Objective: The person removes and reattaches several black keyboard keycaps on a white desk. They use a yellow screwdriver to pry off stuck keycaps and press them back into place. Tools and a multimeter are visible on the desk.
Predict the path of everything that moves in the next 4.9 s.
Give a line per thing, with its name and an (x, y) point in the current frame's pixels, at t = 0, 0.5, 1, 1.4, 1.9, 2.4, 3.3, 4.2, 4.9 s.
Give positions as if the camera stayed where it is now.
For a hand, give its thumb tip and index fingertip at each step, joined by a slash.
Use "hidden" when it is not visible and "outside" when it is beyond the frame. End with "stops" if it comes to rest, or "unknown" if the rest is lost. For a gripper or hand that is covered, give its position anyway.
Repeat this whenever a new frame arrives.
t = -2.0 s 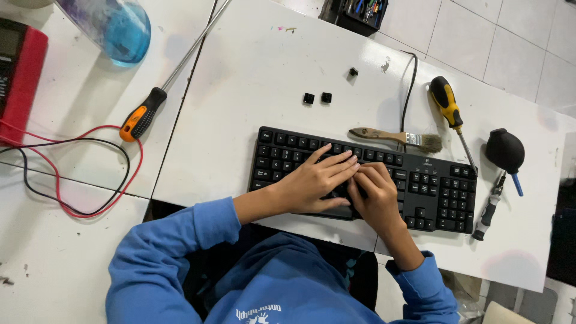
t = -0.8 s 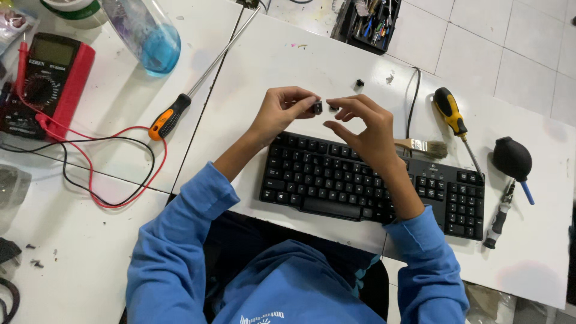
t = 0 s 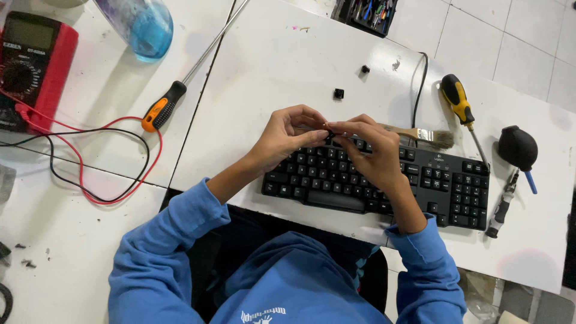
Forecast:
black keycap: (329, 132) (367, 137) (372, 162) hidden hidden hidden hidden hidden hidden
black keycap: (338, 94) (338, 94) (338, 94) (338, 94) (338, 94) (345, 109) (358, 144) (356, 155) (354, 158)
left hand: (326, 134)/(326, 120) (338, 144)/(337, 133) (339, 159)/(341, 153) (349, 168)/(352, 158) (364, 186)/(381, 161) (335, 103)/(350, 91) (356, 147)/(363, 135) (326, 123)/(327, 117) (323, 127)/(323, 123)
right hand: (331, 136)/(327, 126) (363, 141)/(363, 130) (372, 163)/(374, 159) (374, 166)/(376, 167) (372, 166)/(374, 170) (409, 166)/(401, 157) (360, 145)/(362, 135) (359, 155)/(356, 153) (355, 159)/(352, 155)

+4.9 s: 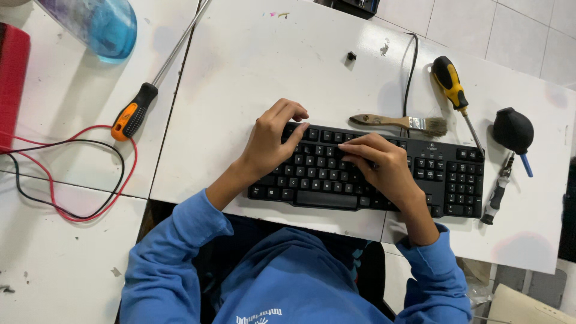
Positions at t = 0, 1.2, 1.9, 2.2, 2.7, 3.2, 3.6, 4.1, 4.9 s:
black keycap: (351, 56) (351, 56) (355, 57) (351, 72) (314, 121) (309, 122) (305, 131) (303, 151) hidden
left hand: (307, 123)/(306, 118) (338, 169)/(344, 155) (349, 65)/(355, 51) (350, 78)/(351, 68) (320, 129)/(315, 115) (310, 128)/(310, 112) (307, 138)/(311, 119) (287, 132)/(287, 119) (295, 149)/(295, 140)
right hand: (342, 154)/(340, 151) (339, 162)/(342, 162) (388, 148)/(381, 144) (383, 146)/(377, 144) (312, 136)/(327, 112) (310, 125)/(310, 104) (305, 138)/(300, 133) (304, 155)/(306, 153) (304, 153)/(302, 155)

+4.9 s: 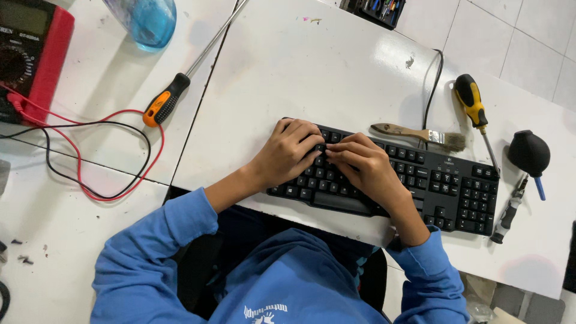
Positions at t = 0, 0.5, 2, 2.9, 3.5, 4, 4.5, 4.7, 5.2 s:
yellow and black screwdriver: (475, 111) (475, 111) (455, 231) (346, 223) (339, 243) (343, 249) (335, 250) (347, 245) (341, 263)
left hand: (320, 151)/(320, 142) (326, 163)/(330, 144) (296, 172)/(304, 119) (294, 172)/(307, 122) (295, 175)/(303, 165) (295, 176)/(311, 160) (297, 176)/(310, 161) (296, 175)/(310, 160) (307, 176)/(322, 159)
right hand: (330, 155)/(328, 157) (332, 158)/(334, 158) (425, 228)/(435, 212) (310, 195)/(317, 193) (322, 214)/(317, 211) (326, 217)/(322, 217) (322, 217)/(318, 215) (335, 218)/(326, 215) (328, 230)/(326, 227)

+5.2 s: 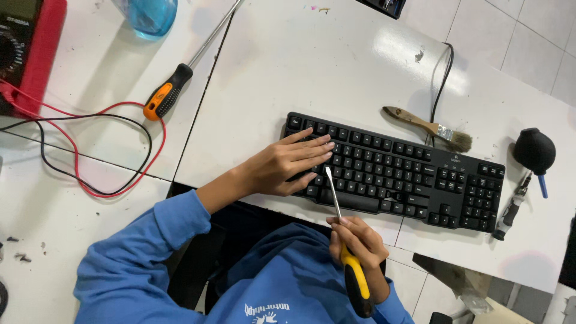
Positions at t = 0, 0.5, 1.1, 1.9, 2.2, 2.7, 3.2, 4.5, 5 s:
yellow and black screwdriver: (349, 261) (361, 246) (351, 260) (368, 251) (372, 260) (397, 243) (394, 254) (458, 118) (458, 118)
left hand: (314, 173)/(331, 156) (319, 173)/(332, 161) (318, 173)/(335, 160) (325, 178)/(343, 163) (324, 178)/(342, 164) (342, 182)/(358, 166) (341, 180)/(357, 165) (306, 162)/(316, 138) (308, 159)/(313, 151)
right hand: (336, 228)/(334, 225) (350, 215)/(340, 215) (343, 227)/(339, 224) (356, 224)/(349, 222) (360, 226)/(356, 225) (371, 215)/(366, 215) (377, 226)/(369, 226) (356, 166)/(356, 139) (339, 165)/(327, 156)

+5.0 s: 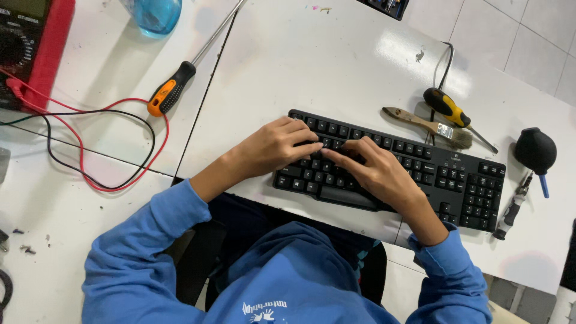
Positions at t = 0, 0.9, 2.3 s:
left hand: (309, 155)/(314, 148) (315, 155)/(317, 144) (307, 136)/(306, 138)
right hand: (339, 161)/(327, 152) (335, 157)/(328, 152) (353, 161)/(333, 158)

